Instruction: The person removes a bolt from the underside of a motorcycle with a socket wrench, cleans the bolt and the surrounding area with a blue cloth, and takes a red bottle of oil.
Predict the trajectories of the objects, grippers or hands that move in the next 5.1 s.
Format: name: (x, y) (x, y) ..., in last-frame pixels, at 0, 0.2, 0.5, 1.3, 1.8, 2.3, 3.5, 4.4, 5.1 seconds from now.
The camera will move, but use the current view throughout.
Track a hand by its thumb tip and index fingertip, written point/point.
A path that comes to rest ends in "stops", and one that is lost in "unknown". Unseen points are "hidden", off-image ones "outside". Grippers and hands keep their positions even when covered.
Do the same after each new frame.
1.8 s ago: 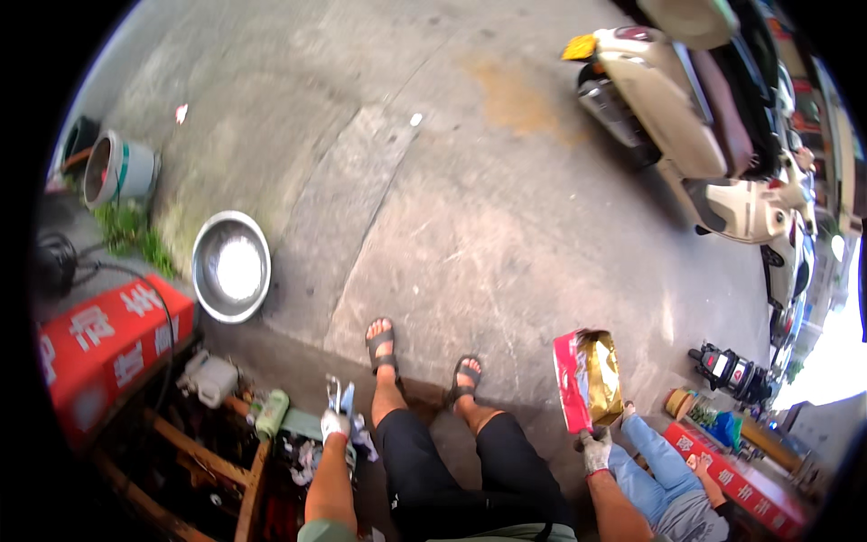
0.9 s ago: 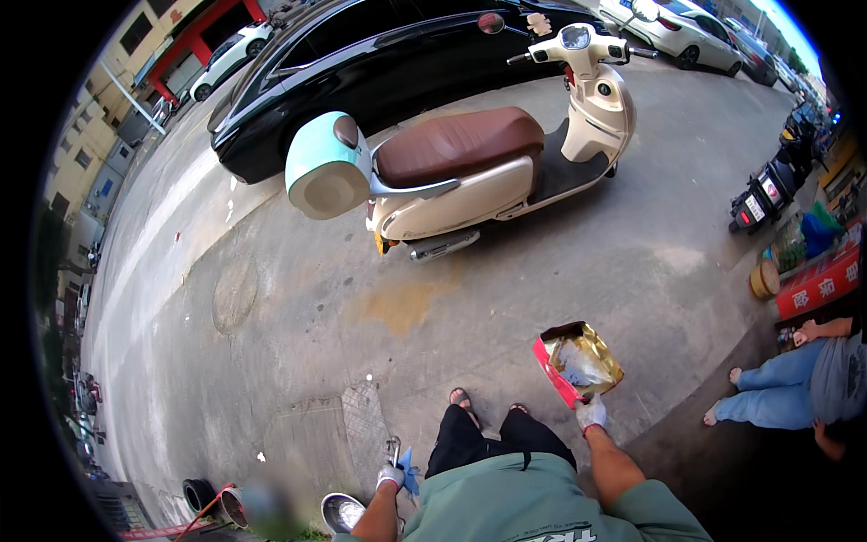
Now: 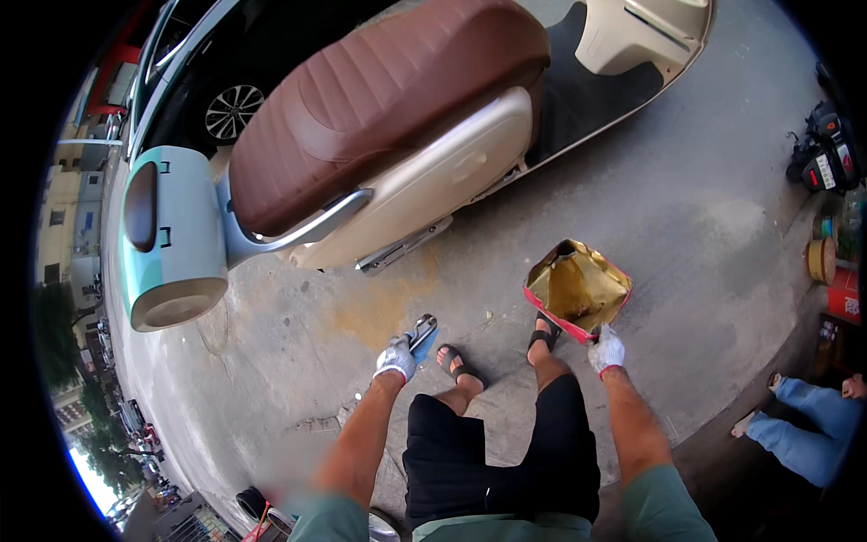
red cut-open metal oil pan: (577, 290) (554, 262) (523, 227) (492, 201) stops
blue cloth: (424, 347) (460, 313) (474, 278) (469, 290) stops
L-shaped socket wrench: (421, 333) (460, 302) (481, 272) (514, 257) (543, 251) (536, 256) (526, 261) (538, 247) (534, 243)
double-ended ring wrench: (406, 344) (445, 312) (473, 280) (511, 280) (516, 258) (515, 260) (485, 275) (486, 265) (479, 257)
left hand: (413, 350)/(409, 342) (450, 313)/(448, 308) (476, 281)/(476, 276) (511, 262)/(515, 267) (517, 258)/(518, 260) (513, 256)/(518, 263) (466, 253)/(476, 254) (471, 247)/(477, 251) (465, 241)/(472, 245)
right hand: (591, 338)/(601, 329) (580, 300)/(584, 293) (553, 254)/(556, 247) (514, 260)/(510, 264) (544, 256)/(540, 251) (542, 259)/(538, 257) (524, 282)/(525, 278) (528, 266)/(531, 265) (522, 262)/(530, 260)

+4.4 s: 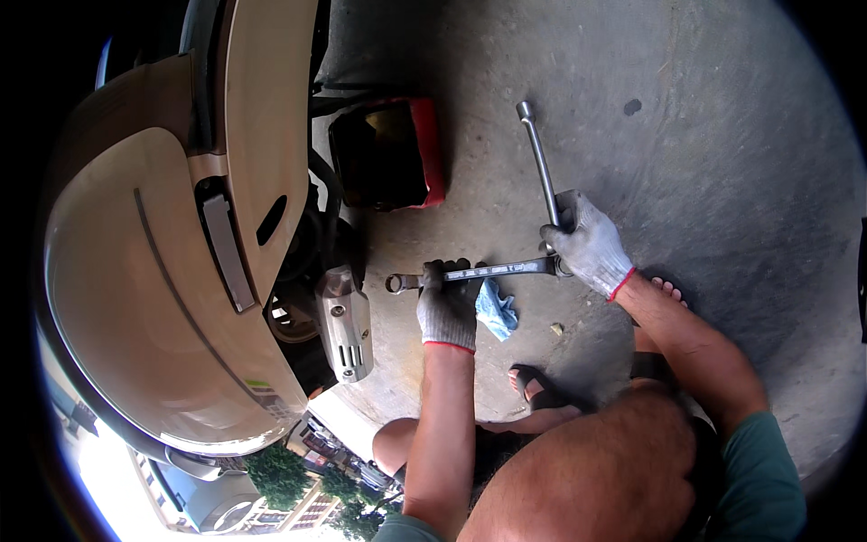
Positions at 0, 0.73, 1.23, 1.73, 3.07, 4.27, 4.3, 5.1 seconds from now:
L-shaped socket wrench: (542, 169) (526, 166) (532, 159) (526, 175) (362, 235) (384, 212) (385, 207) (386, 197)
double-ended ring wrench: (477, 272) (452, 274) (459, 270) (451, 284) (390, 338) (378, 340) (376, 341) (370, 352)
left hand: (426, 267)/(439, 267) (401, 275)/(414, 275) (393, 280)/(410, 279) (392, 298)/(407, 291) (390, 391)/(387, 388) (399, 350)/(396, 347) (399, 348)/(395, 345) (395, 345)/(394, 340)
right hand: (546, 231)/(555, 215) (529, 230)/(545, 209) (536, 225)/(543, 210) (533, 235)/(544, 211) (381, 253)/(377, 257) (394, 219)/(402, 226) (397, 215)/(405, 222) (401, 200)/(404, 204)

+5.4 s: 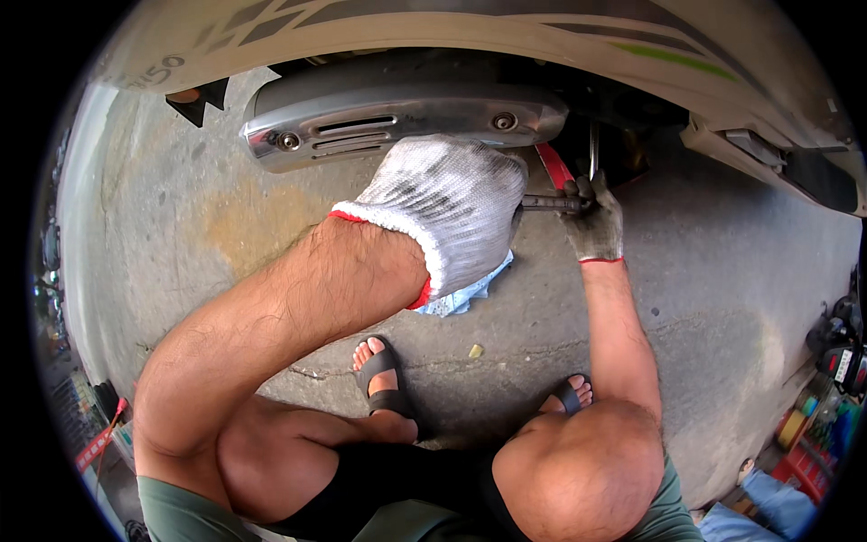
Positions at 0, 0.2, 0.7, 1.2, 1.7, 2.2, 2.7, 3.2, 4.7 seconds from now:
red cut-open metal oil pan: (588, 156) (588, 156) (588, 156) (588, 156) (588, 156) (588, 156) (588, 146) (566, 136) (592, 156)
double-ended ring wrench: (531, 203) (535, 198) (570, 202) (547, 199) (531, 217) (508, 259) (540, 273) stops
left hand: (505, 214)/(478, 199) (482, 206)/(459, 192) (495, 211)/(448, 200) (484, 220)/(444, 212) (470, 248)/(445, 244) (455, 272)/(437, 260) (566, 192)/(564, 187) (557, 179)/(553, 169) (603, 144)/(580, 135)
right hand: (601, 172)/(592, 172) (601, 175)/(597, 180) (595, 167)/(586, 171) (589, 170)/(585, 173) (577, 166)/(570, 183) (587, 161)/(582, 179) (586, 160)/(578, 174) (584, 159)/(575, 175) (609, 191)/(596, 191)

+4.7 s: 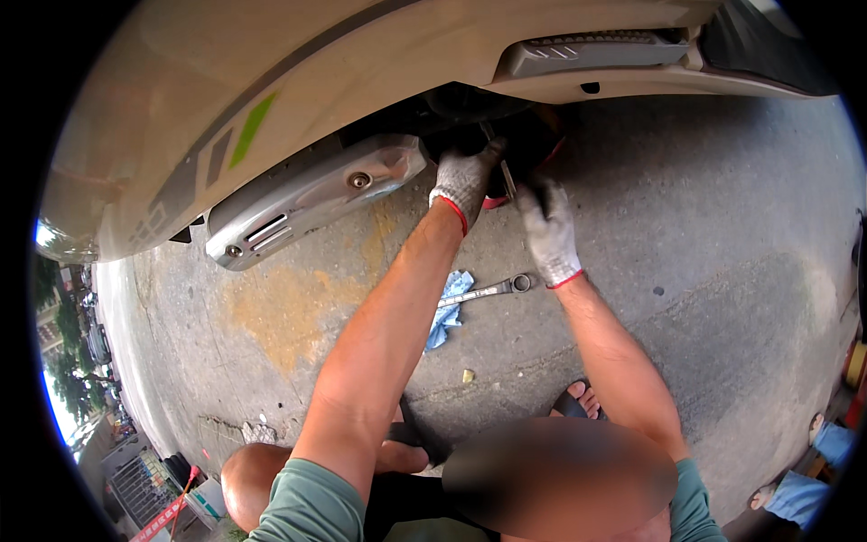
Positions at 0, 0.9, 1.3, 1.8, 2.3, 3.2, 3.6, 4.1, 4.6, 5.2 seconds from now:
L-shaped socket wrench: (504, 168) (497, 175) (501, 183) (496, 180) (492, 179) (496, 175) (504, 181) (501, 179) (501, 184) (485, 182)
left hand: (505, 139)/(492, 138) (489, 138)/(484, 131) (492, 137)/(481, 127) (490, 140)/(473, 128) (494, 142)/(475, 130) (492, 148)/(480, 132) (499, 143)/(483, 131) (509, 139)/(494, 140) (504, 140)/(489, 133) (486, 135)/(473, 125)
right hand: (535, 185)/(528, 188) (486, 213)/(478, 211) (541, 195)/(517, 199) (536, 194)/(522, 194) (507, 210)/(510, 198) (491, 216)/(473, 217) (558, 197)/(524, 198) (526, 208)/(520, 200) (495, 222)/(494, 209) (489, 213)/(495, 205)

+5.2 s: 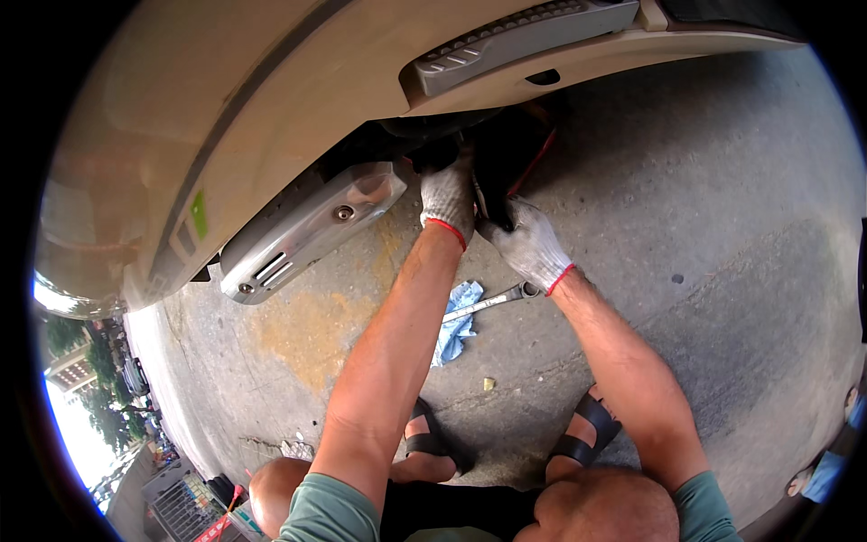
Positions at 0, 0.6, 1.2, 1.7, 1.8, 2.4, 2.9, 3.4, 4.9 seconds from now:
blue cloth: (457, 322) (457, 322) (457, 322) (457, 322) (457, 322) (457, 322) (443, 340) (523, 267) (523, 277)
L-shaped socket wrench: (477, 190) (478, 173) (473, 171) (450, 281) (449, 284) (415, 331) (415, 349) (477, 313) (506, 320)
small metal drain bolt: hidden hidden hidden (427, 209) (429, 214) (409, 257) (419, 283) (491, 284) hidden
left hand: (469, 142)/(458, 133) (448, 141)/(453, 122) (459, 144)/(453, 124) (443, 248)/(424, 217) (445, 253)/(425, 221) (418, 294)/(404, 263) (422, 320)/(413, 287) (474, 318)/(479, 287) (504, 320)/(507, 287)
right hand: (483, 221)/(490, 212) (490, 219)/(502, 217) (485, 223)/(497, 220) (457, 344)/(462, 339) (457, 349)/(460, 342) (496, 314)/(495, 303) (470, 314)/(463, 309) (546, 278)/(550, 256) (521, 288)/(526, 274)

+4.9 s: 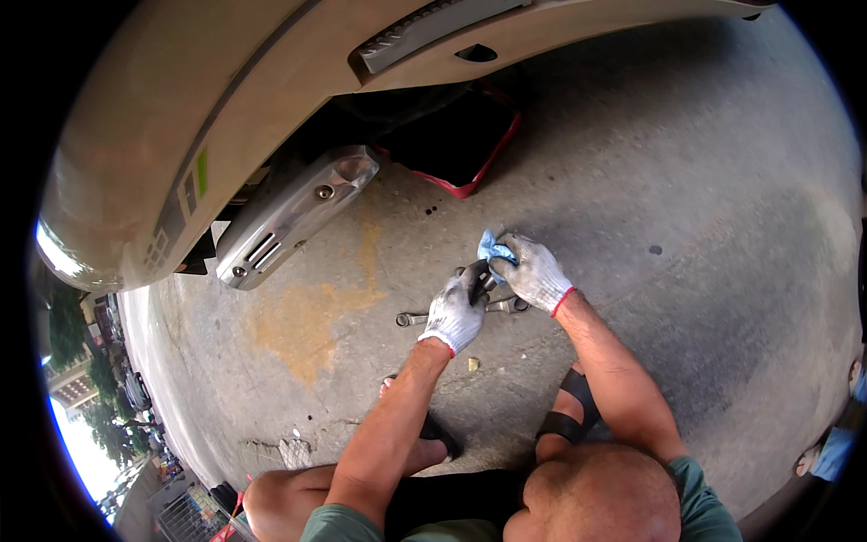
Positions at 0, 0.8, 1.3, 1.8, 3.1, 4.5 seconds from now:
blue cloth: (494, 252) (499, 256) (498, 257) (507, 255) (529, 277) (341, 159)
L-shaped socket wrench: (478, 291) (470, 310) (474, 297) (475, 324) (448, 314) (448, 314)
left hand: (481, 297)/(482, 265) (488, 299)/(487, 267) (482, 291)/(483, 260) (488, 292)/(480, 262) (376, 209)/(367, 198) (313, 139)/(301, 127)
right hand: (493, 263)/(499, 251) (500, 254)/(499, 246) (491, 253)/(500, 247) (510, 246)/(508, 240) (596, 199)/(602, 190) (452, 311)/(442, 301)

